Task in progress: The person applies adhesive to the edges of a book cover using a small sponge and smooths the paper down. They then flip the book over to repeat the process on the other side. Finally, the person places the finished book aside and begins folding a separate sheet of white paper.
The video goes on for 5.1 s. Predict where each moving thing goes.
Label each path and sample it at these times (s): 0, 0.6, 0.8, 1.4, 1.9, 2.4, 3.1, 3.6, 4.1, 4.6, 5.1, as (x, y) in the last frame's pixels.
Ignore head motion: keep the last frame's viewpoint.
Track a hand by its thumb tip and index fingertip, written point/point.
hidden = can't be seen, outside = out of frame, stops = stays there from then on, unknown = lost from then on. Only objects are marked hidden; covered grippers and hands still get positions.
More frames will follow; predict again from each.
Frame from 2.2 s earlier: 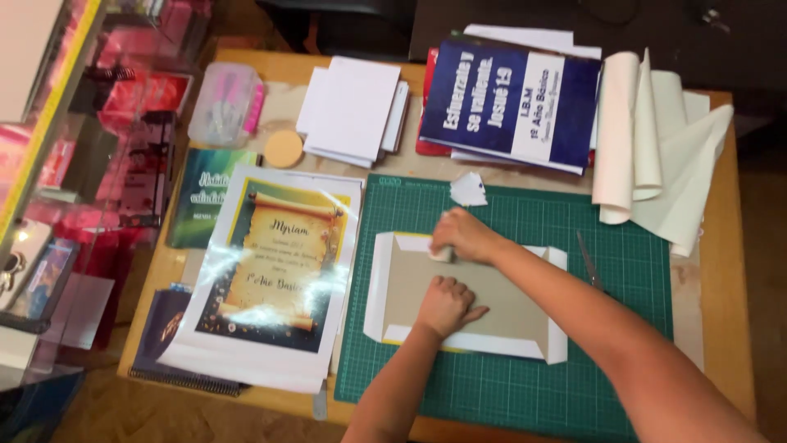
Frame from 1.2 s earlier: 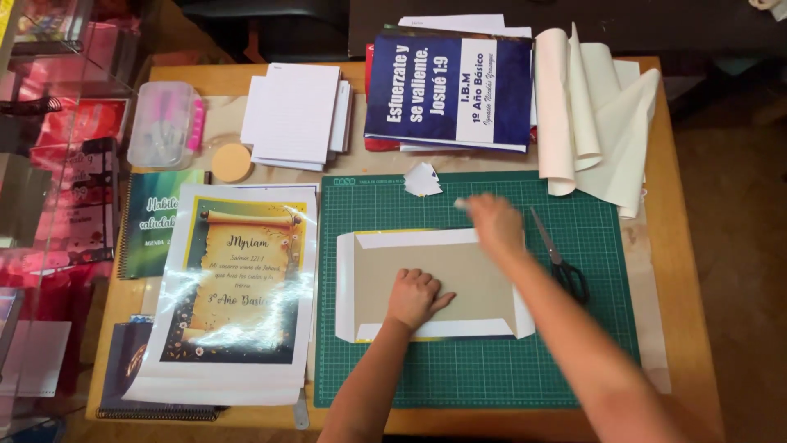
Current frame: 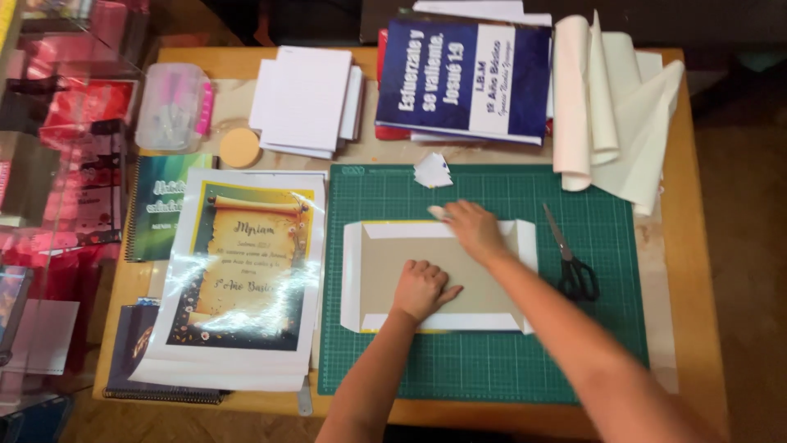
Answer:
grey board book cover wrapped in yellow and navy paper: (439, 276) (440, 277) (441, 275) (439, 274) (436, 276) (442, 275) (453, 313) (465, 258) (457, 181) (434, 309) (437, 309)
small beige smoothing sponge: (440, 213) (482, 221) (440, 216) (511, 215) (495, 171) stops
left hand: (460, 289)/(441, 284) (459, 288)/(441, 284) (460, 289)/(441, 284) (460, 289)/(440, 285) (457, 286)/(439, 286) (452, 281)/(438, 285) (387, 265)/(399, 248) (389, 243)/(397, 237) (397, 233)/(385, 232) (380, 246)/(389, 237) (442, 276)/(438, 210)
right hand: (443, 221)/(443, 211) (481, 229)/(491, 223) (440, 227)/(447, 221) (509, 214)/(523, 207) (460, 210)/(462, 202) (427, 221)/(429, 220) (503, 271)/(498, 249) (494, 239)/(482, 240) (486, 228)/(491, 225) (491, 248)/(474, 238) (461, 207)/(454, 196)

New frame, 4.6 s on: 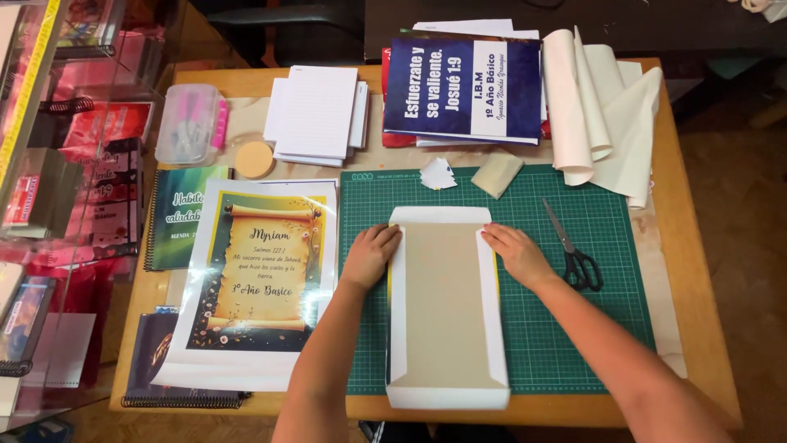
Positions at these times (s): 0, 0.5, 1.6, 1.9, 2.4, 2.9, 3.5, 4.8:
small beige smoothing sponge: (497, 174) (497, 174) (455, 206) (420, 202) (448, 214) (482, 240) (477, 236) (392, 221)
left hand: (391, 246)/(400, 237) (453, 271)/(446, 208) (451, 271)/(458, 253) (467, 278)/(460, 252) (468, 279)/(460, 251) (467, 278)/(459, 250) (466, 275)/(457, 249) (463, 274)/(457, 262)
right hand: (498, 243)/(481, 235) (467, 206)/(460, 196) (463, 208)/(455, 202) (418, 205)/(422, 202) (450, 219)/(451, 214) (490, 242)/(486, 240) (484, 236)/(481, 239) (401, 224)/(398, 224)

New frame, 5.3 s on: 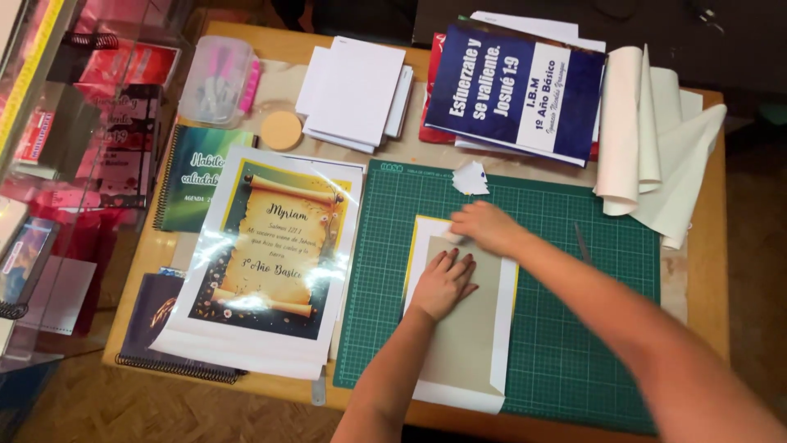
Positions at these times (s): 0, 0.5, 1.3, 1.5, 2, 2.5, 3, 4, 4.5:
grey board book cover wrapped in yellow and navy paper: (460, 313) (462, 315) (457, 311) (459, 313) (461, 315) (464, 287) (408, 191) (494, 187) (471, 312)
small beige smoothing sponge: (456, 234) (425, 226) (521, 240) (532, 186) (541, 212) stops
left hand: (476, 284)/(474, 264) (476, 286)/(475, 266) (475, 284)/(473, 263) (473, 282)/(474, 264) (444, 267)/(448, 248) (425, 258)/(383, 227) (374, 208)/(376, 197) (415, 236)/(414, 234) (410, 259)/(416, 254)
right hand: (462, 230)/(460, 236) (428, 227)/(431, 227) (530, 237)/(526, 239) (536, 196)/(532, 180) (522, 274)/(532, 257) (500, 224)/(507, 216) (415, 292)/(431, 232) (532, 238)/(534, 239) (515, 276)/(503, 259)

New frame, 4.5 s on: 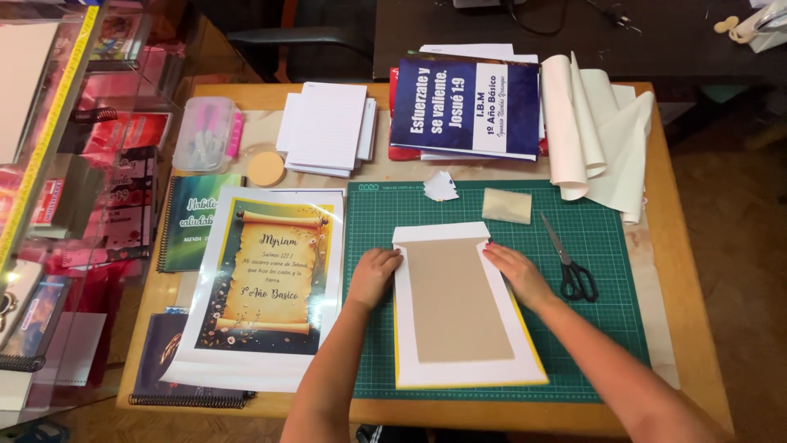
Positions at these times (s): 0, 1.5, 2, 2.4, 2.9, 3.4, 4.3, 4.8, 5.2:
grey board book cover wrapped in yellow and navy paper: (460, 306) (443, 303) stops
small beige smoothing sponge: (507, 206) (496, 203) (473, 207) (459, 217) (380, 221) (425, 228) (445, 230) (481, 217) (435, 234)
left hand: (397, 265)/(402, 260) (458, 278)/(446, 237) (452, 265)/(447, 224) (461, 280)/(451, 252) (460, 282)/(449, 257) (459, 278)/(444, 261) (458, 274)/(438, 272) stops
right hand: (496, 267)/(482, 253) (494, 208)/(490, 177) (468, 206)/(465, 194) (449, 221)/(458, 218) (373, 224)/(384, 221) (431, 232)/(431, 227) (464, 227)/(444, 228) (501, 215)/(484, 218) (446, 237)/(439, 236)

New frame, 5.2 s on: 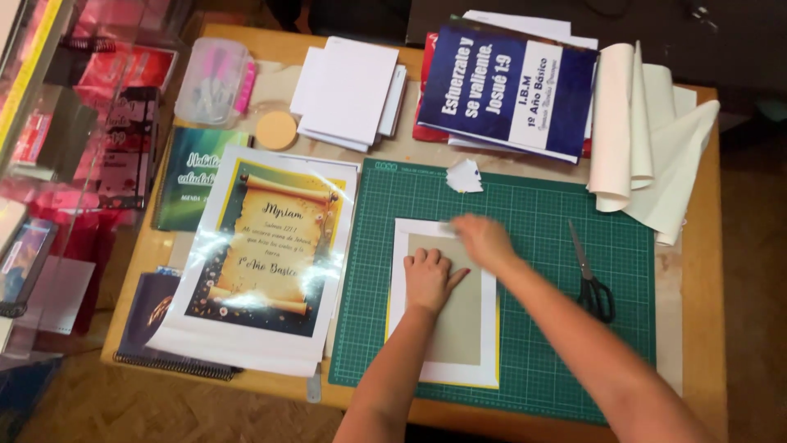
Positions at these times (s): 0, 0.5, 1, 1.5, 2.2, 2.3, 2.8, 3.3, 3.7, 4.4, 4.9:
small beige smoothing sponge: (450, 228) (394, 224) (412, 233) (420, 233) (433, 232) (417, 229) (424, 223) (423, 231) (421, 230) (433, 244) (524, 207)
right hand: (460, 232)/(453, 229) (414, 226)/(403, 226) (437, 226)/(414, 230) (440, 226)/(421, 231) (450, 230)/(444, 233) (433, 225)/(428, 228) (438, 219)/(441, 220) (434, 221)/(439, 227) (434, 222)/(440, 226) (432, 236)/(440, 240) (511, 211)/(513, 187)

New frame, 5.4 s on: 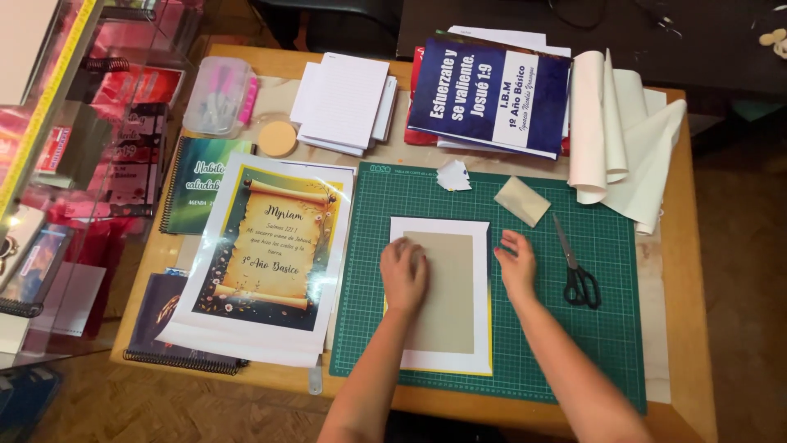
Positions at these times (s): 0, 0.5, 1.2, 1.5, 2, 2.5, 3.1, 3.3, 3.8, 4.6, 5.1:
grey board book cover wrapped in yellow and navy paper: (438, 294) (440, 275) (475, 230) (447, 213) (449, 199) (447, 177) (479, 177) (479, 179) (499, 85) (486, 109) (486, 109)
left hand: (422, 258)/(420, 251) (415, 244)/(403, 221) (382, 227)/(383, 217) (345, 205)/(344, 190) (403, 200)/(406, 195) (398, 174)/(392, 167) (404, 185)/(400, 165) (409, 179)/(404, 160) (391, 221)/(400, 209) (328, 255)/(326, 241) (273, 277)/(252, 250)
right hand: (496, 251)/(506, 230) (471, 213)/(478, 207) (608, 204)/(557, 182) (528, 224)/(533, 210) (482, 256)/(486, 255) (484, 268)/(486, 260) (615, 249)/(581, 222) (535, 231)/(538, 240) (532, 141)/(538, 149) (363, 238)/(367, 225) (347, 231)/(364, 215)

